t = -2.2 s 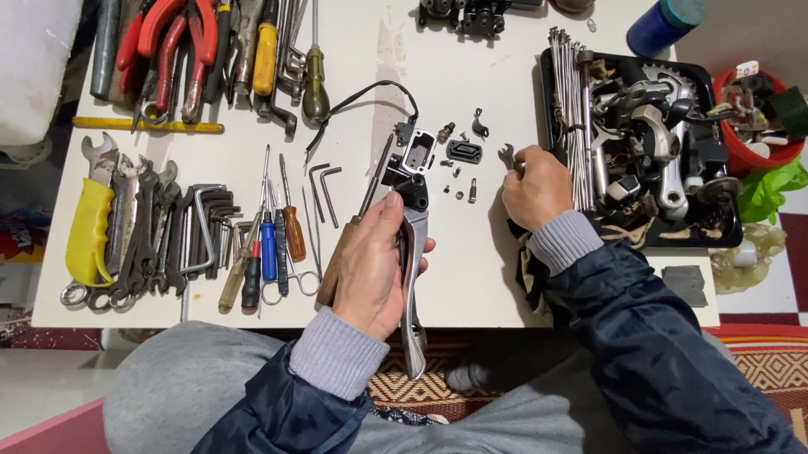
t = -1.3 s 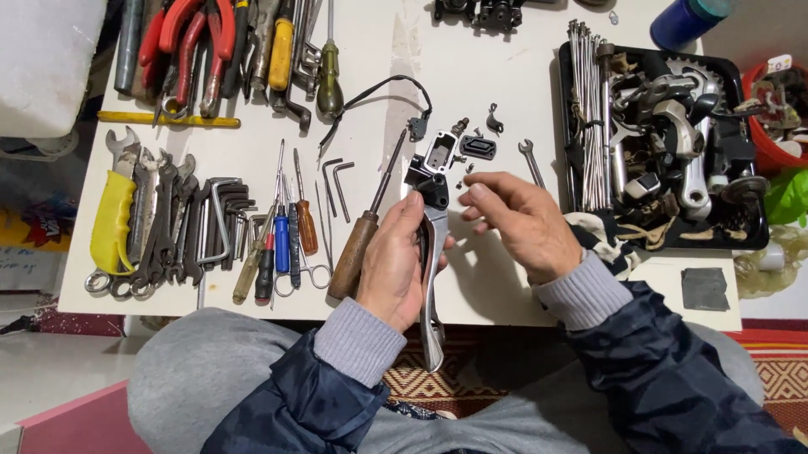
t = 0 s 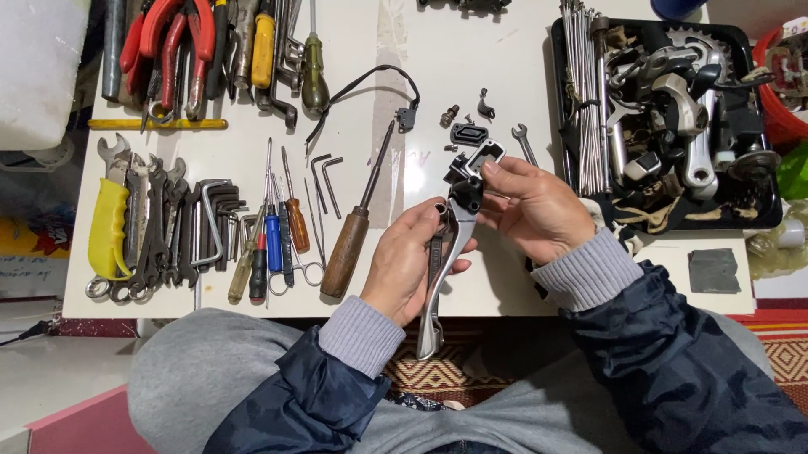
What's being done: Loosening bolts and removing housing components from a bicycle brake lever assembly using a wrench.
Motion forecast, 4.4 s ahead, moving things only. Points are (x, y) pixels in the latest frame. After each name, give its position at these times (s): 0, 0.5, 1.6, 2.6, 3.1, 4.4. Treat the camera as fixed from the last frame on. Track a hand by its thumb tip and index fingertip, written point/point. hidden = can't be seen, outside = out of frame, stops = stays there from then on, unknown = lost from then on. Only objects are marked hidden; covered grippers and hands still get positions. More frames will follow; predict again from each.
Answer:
black brake lever housing: (472, 178) (546, 131) (605, 105) (698, 99) (686, 99) (498, 176)
silver brake lever blade: (442, 275) (498, 245) (528, 232) (587, 232) (583, 232) (465, 280)
small silver open-end wrench: (528, 150) (528, 150) (528, 150) (538, 145) hidden (390, 235)
dark socket-end wrench: (436, 259) (406, 271) hidden (352, 222) stops
left hand: (428, 210)/(439, 201) (414, 202)/(418, 196) (368, 170)/(359, 167) (529, 187)/(517, 192) (549, 190)/(527, 194) (491, 234)/(456, 209)
right hand: (484, 158)/(483, 160) (578, 125)/(574, 125) (640, 103)/(636, 111) (746, 108)/(742, 114) (729, 102)/(707, 101) (517, 162)/(510, 157)

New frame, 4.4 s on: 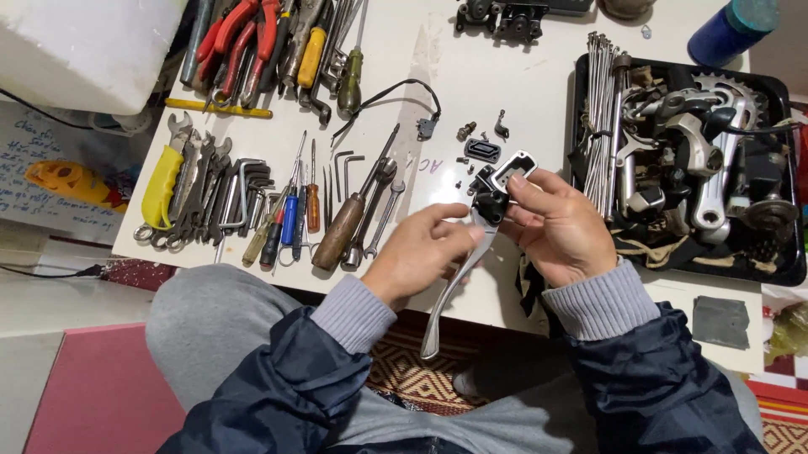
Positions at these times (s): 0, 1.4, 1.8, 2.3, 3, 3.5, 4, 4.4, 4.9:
black brake lever housing: (501, 187) (511, 178) (511, 176) (516, 174) (526, 170) (521, 170) (563, 147) (584, 137) (661, 122)
silver brake lever blade: (457, 277) (461, 260) (459, 261) (463, 259) (466, 259) (479, 226) (420, 261) (413, 238) (490, 209)
left hand: (480, 233)/(459, 213) (477, 234)/(472, 198) (475, 234)/(472, 197) (479, 233)/(477, 201) (487, 234)/(483, 195) (469, 236)/(477, 201) (444, 224)/(438, 202) (431, 209)/(419, 196) (506, 198)/(494, 174)
right hand: (517, 175)/(517, 172) (531, 163)/(531, 162) (532, 165)/(534, 164) (535, 161)/(537, 159) (541, 158)/(560, 148) (539, 161)/(556, 155) (591, 134)/(609, 142) (616, 137)/(619, 137) (704, 121)/(696, 135)

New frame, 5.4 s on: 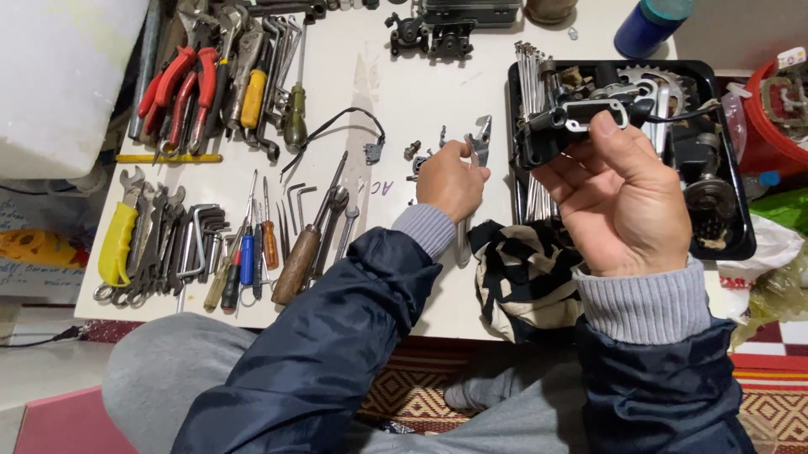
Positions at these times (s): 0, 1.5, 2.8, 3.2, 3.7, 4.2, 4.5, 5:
black brake lever housing: (574, 126) (586, 125) (435, 201) (430, 209) (436, 218) (434, 236) (411, 218) (394, 206)
silver brake lever blade: (475, 187) (471, 166) (444, 155) stops
left hand: (481, 170)/(467, 157) (479, 140)/(470, 117) (424, 252)/(429, 196) (422, 258)/(413, 195) (389, 199)/(439, 207) (406, 223)/(448, 224) (387, 208)/(412, 215) (364, 196)/(403, 200)
right hand: (610, 123)/(610, 140) (624, 127)/(622, 142) (455, 214)/(450, 143) (461, 197)/(453, 158) (468, 202)/(454, 156) (466, 231)/(448, 174) (535, 271)/(539, 248) (530, 279)/(540, 258)

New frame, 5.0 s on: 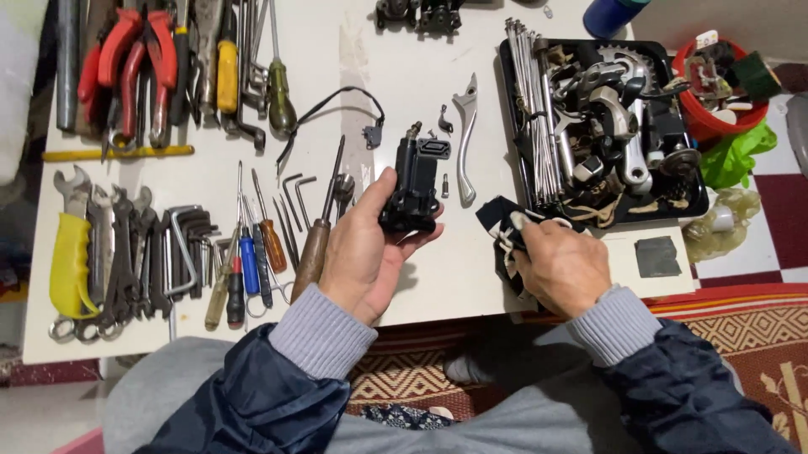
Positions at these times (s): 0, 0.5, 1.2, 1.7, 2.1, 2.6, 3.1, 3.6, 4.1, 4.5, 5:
black brake lever housing: (413, 187) (410, 194) (416, 208) (447, 229) (447, 244) (444, 247) (440, 238) (412, 214) (415, 216) stops
black and cream striped rag: (515, 240) (495, 233) (509, 262) (491, 261) (485, 267) (480, 268) (480, 266) (453, 278) (445, 272) (444, 273) (440, 278)
left hand: (384, 178)/(417, 179) (388, 168)/(405, 187) (397, 184)/(425, 199) (436, 209)/(449, 193) (437, 217)/(464, 213) (433, 215)/(449, 199) (427, 208)/(450, 195) (390, 190)/(412, 188) (402, 199)/(411, 188) (404, 193)/(404, 190) (403, 194)/(403, 192)
right hand: (522, 248)/(530, 228) (479, 268)/(476, 230) (518, 248)/(503, 225) (515, 232)/(501, 209) (471, 244)/(463, 219) (468, 246)/(463, 230) (473, 230)/(469, 206) (446, 245)/(450, 233) (436, 245)/(437, 238) (431, 238)/(432, 237) (428, 239)/(432, 237)

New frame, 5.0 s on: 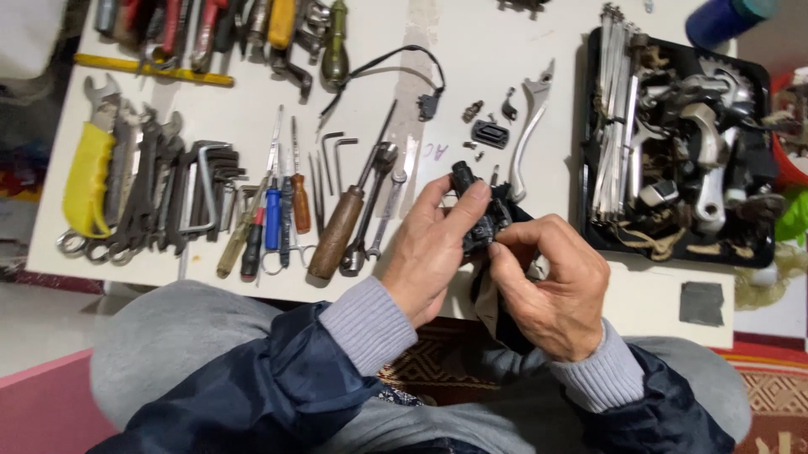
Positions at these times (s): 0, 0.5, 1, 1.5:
black brake lever housing: (480, 212) (461, 187) (213, 65) (53, 65)
black and cream striped rag: (502, 290) (494, 288) (477, 226) (477, 226)
left hand: (474, 185)/(465, 178) (449, 157)/(463, 168) (115, 28)/(208, 8) outside
right hand: (491, 240)/(496, 240) (499, 223)/(492, 214) (377, 235)/(377, 219) (332, 198)/(337, 194)

